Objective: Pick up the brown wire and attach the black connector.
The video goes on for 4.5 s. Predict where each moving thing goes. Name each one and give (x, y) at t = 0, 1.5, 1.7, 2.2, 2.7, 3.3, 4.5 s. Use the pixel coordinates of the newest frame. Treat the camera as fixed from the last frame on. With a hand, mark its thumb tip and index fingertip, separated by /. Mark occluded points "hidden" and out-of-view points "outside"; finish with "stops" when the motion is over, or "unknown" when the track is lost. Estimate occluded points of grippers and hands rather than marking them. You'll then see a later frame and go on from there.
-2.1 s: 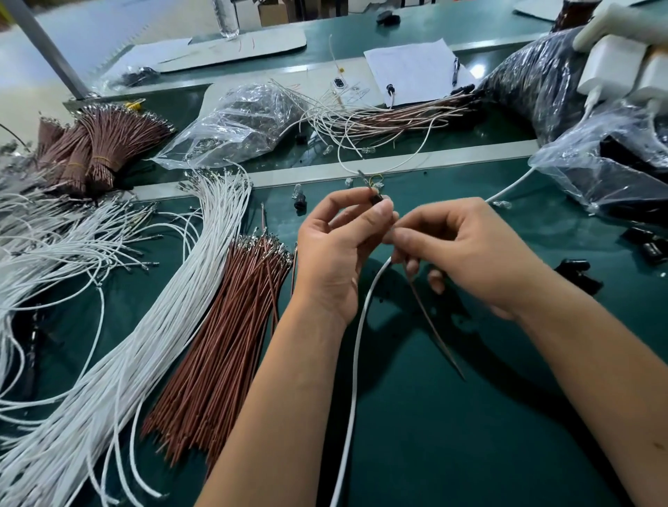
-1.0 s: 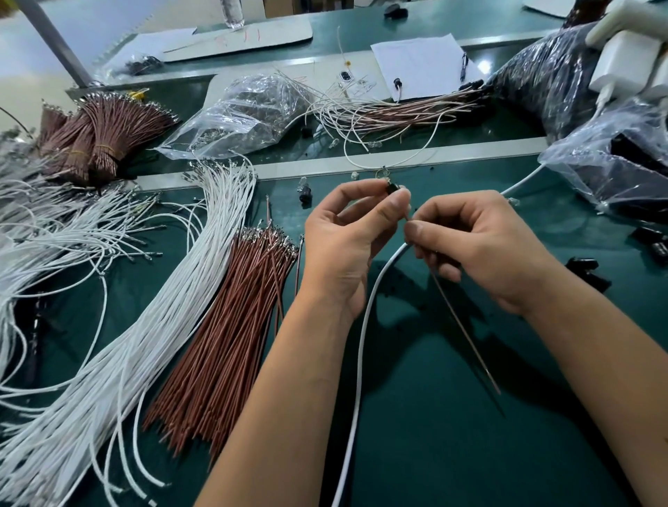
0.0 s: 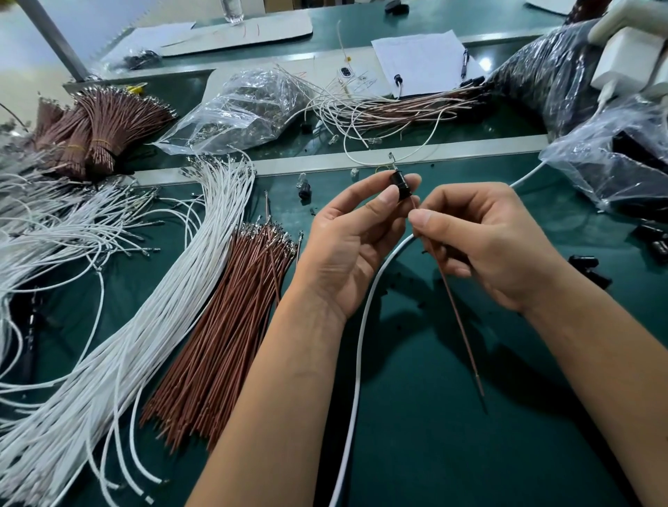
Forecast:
brown wire: (450, 293) (435, 291) (434, 292) (434, 290) (434, 288) (438, 286) (445, 286)
right hand: (410, 215)/(420, 234) (403, 227)/(398, 238) (400, 230)/(404, 244) (409, 212)/(401, 223) (410, 218)/(407, 214) (408, 215)/(402, 214) (410, 214)/(403, 219)

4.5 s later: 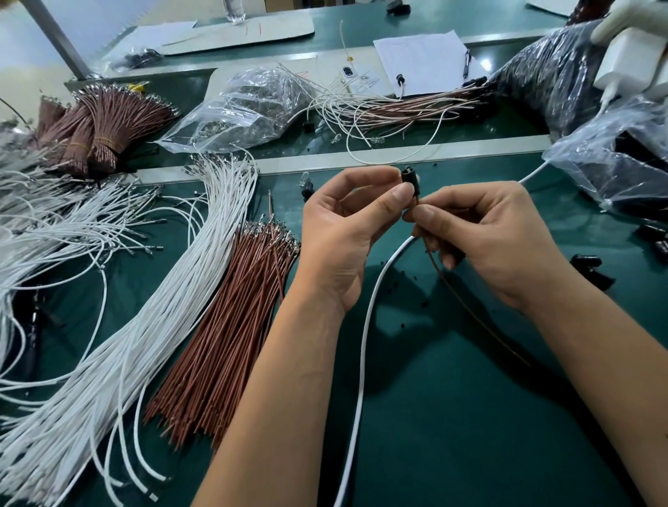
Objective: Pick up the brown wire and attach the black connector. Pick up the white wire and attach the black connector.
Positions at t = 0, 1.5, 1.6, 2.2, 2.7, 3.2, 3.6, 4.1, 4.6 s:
black cylindrical connector: (410, 180) (403, 178) (401, 178) (401, 179) (399, 187) (255, 181) hidden hidden hidden
brown wire: (449, 284) (447, 286) (447, 287) (449, 292) (448, 293) (320, 280) (337, 289) (359, 300) (381, 312)
white wire: hidden hidden hidden hidden hidden hidden (249, 200) (363, 108) (403, 153)
left hand: (407, 198)/(397, 183) (399, 197)/(390, 180) (399, 194)/(387, 178) (405, 196)/(398, 188) (406, 200)/(400, 193) (264, 181)/(259, 189) (209, 192)/(209, 195) (307, 192)/(303, 199) (430, 185)/(439, 192)
right hand: (414, 213)/(407, 217) (410, 219)/(410, 224) (411, 220)/(410, 224) (411, 220)/(411, 230) (405, 236)/(418, 249) (293, 156)/(296, 181) (246, 165)/(264, 172) outside/(436, 8) (440, 201)/(442, 221)

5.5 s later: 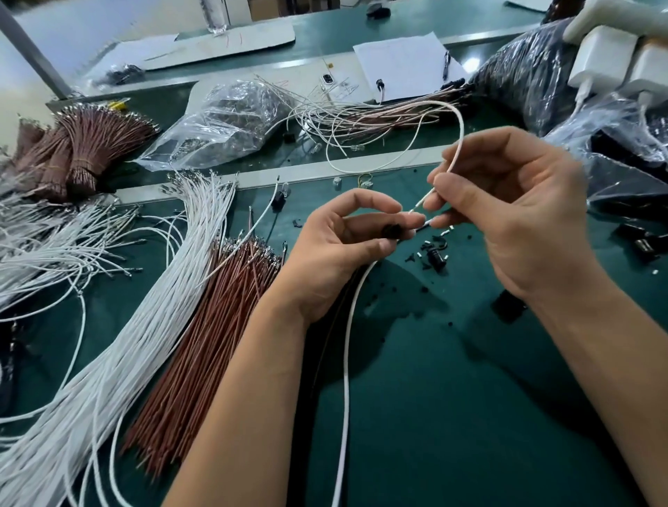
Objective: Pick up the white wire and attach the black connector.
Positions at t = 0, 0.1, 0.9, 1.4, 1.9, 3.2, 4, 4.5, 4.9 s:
black cylindrical connector: (392, 231) (392, 229) (393, 223) (403, 223) (408, 225) (442, 196) (429, 211) (423, 217) (409, 237)
brown wire: (334, 319) (334, 321) (333, 319) (333, 316) (346, 308) (401, 302) (436, 330) (445, 347) (461, 345)
white wire: (460, 120) (469, 117) (445, 123) (455, 127) (457, 145) (409, 255) (447, 348) (434, 358) (425, 371)
left hand: (392, 248)/(393, 217) (392, 247)/(393, 214) (393, 242)/(393, 211) (399, 240)/(397, 220) (408, 242)/(402, 219) (361, 337)/(382, 290) (431, 263)/(428, 287) (434, 305)/(425, 312) (422, 263)/(401, 270)
right hand: (435, 178)/(446, 162) (436, 178)/(446, 166) (412, 203)/(430, 193) (406, 209)/(421, 201) (414, 219)/(427, 220) (439, 179)/(436, 200) (422, 191)/(427, 217) (413, 197)/(418, 221) (401, 215)/(400, 223)

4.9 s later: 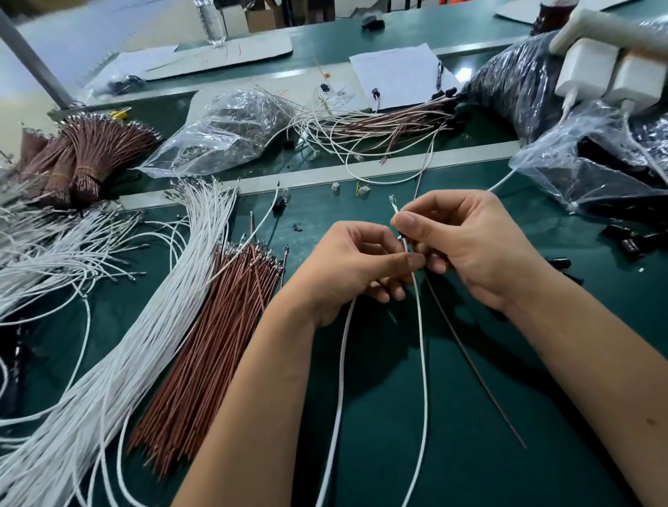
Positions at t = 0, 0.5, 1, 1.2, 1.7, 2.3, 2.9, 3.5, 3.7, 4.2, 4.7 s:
black cylindrical connector: (406, 237) (405, 237) (406, 226) (396, 213) (377, 212) (372, 193) (367, 193) (370, 193) (370, 193) (372, 184) (382, 191)
brown wire: (457, 340) (455, 341) (452, 335) (453, 328) (426, 257) (388, 211) (387, 210) (389, 204) (387, 205) (394, 197) (427, 221)
white wire: (424, 366) (416, 367) (405, 363) (406, 363) (411, 360) (418, 353) (418, 351) (425, 350) (424, 350) (417, 345) (418, 349)
left hand: (419, 263)/(399, 269) (413, 257)/(400, 258) (406, 245)/(391, 241) (400, 224)/(392, 214) (376, 210)/(373, 210) (373, 207)/(371, 199) (377, 205)/(371, 197) (365, 200)/(371, 190) (366, 200)/(367, 189) (370, 203)/(369, 183) (393, 213)/(383, 191)
right hand: (399, 217)/(398, 224) (397, 217)/(396, 221) (402, 209)/(395, 216) (399, 206)/(394, 213) (411, 190)/(424, 209) (393, 224)/(392, 237) (390, 224)/(387, 233) (394, 217)/(391, 230) (392, 221)/(389, 232) (389, 217)/(383, 221) (393, 206)/(386, 209)

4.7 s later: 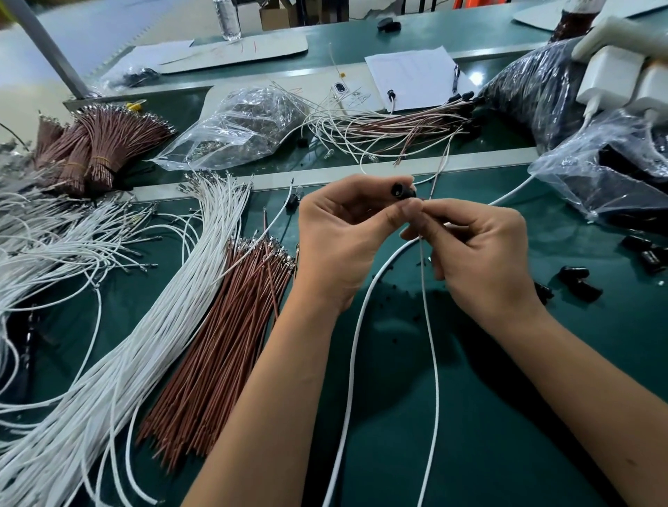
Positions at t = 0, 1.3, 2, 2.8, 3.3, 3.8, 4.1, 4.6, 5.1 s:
black cylindrical connector: (402, 191) (429, 205) (426, 208) (425, 204) (418, 208) (356, 174) (350, 186) (319, 187) (380, 213)
brown wire: (447, 224) hidden hidden hidden hidden (421, 261) (397, 289) (365, 286) (366, 312)
white wire: (433, 353) (384, 372) (362, 373) (364, 372) (357, 375) (354, 343) (351, 339) (336, 351) (324, 375)
small clear bulb: (378, 191) (378, 191) (378, 191) (378, 191) (378, 191) (378, 191) (378, 191) (378, 191) (403, 182)
left hand: (411, 214)/(404, 191) (440, 229)/(430, 187) (434, 229)/(428, 185) (433, 226)/(425, 181) (425, 229)/(420, 188) (363, 187)/(365, 170) (353, 194)/(357, 189) (335, 197)/(322, 195) (384, 233)/(381, 214)
right hand: (413, 207)/(405, 210) (420, 212)/(420, 222) (416, 214)/(418, 225) (407, 214)/(425, 232) (418, 212)/(414, 214) (458, 184)/(454, 213) (420, 253)/(439, 243) (378, 195)/(370, 182) (411, 176)/(406, 175)

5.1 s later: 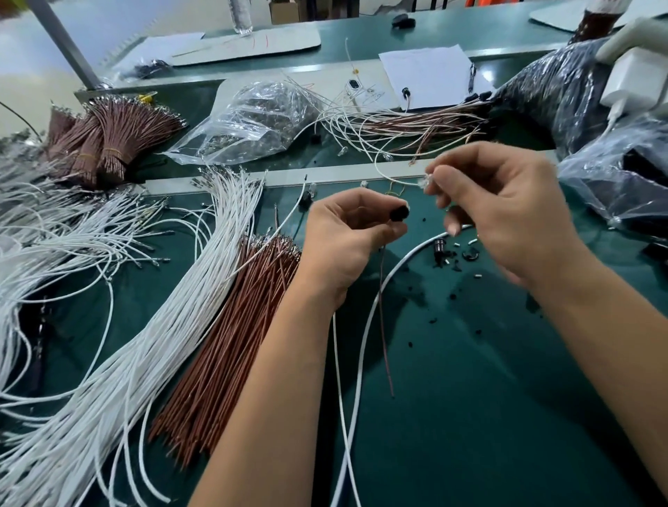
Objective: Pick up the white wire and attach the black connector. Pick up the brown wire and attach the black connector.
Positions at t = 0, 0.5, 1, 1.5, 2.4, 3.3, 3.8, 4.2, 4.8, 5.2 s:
black cylindrical connector: (399, 213) (410, 211) (415, 217) (418, 224) (418, 232) (422, 232) (421, 230) (466, 187) (538, 72) (497, 101)
brown wire: (382, 314) (381, 302) (376, 308) (334, 336) hidden hidden hidden (425, 219) (433, 146) (437, 114)
white wire: (338, 376) (329, 399) (324, 416) (322, 425) (320, 446) (325, 455) (327, 463) (343, 385) (418, 85) (376, 113)
small clear bulb: (426, 183) (428, 204) (422, 213) (427, 221) (428, 228) hidden hidden hidden hidden hidden
left hand: (402, 234)/(400, 215) (411, 231)/(413, 207) (414, 236)/(420, 206) (415, 238)/(425, 212) (416, 246)/(418, 223) (419, 249)/(418, 230) (419, 250)/(415, 226) (428, 245)/(415, 223) (380, 91)/(379, 103) (354, 117)/(350, 101)
right hand: (433, 176)/(429, 175) (442, 198)/(438, 197) (437, 209)/(433, 206) (435, 219)/(432, 216) (433, 231)/(431, 229) (434, 230)/(430, 231) (430, 228)/(430, 236) (468, 178)/(464, 188) (537, 73)/(532, 74) (504, 99)/(494, 100)

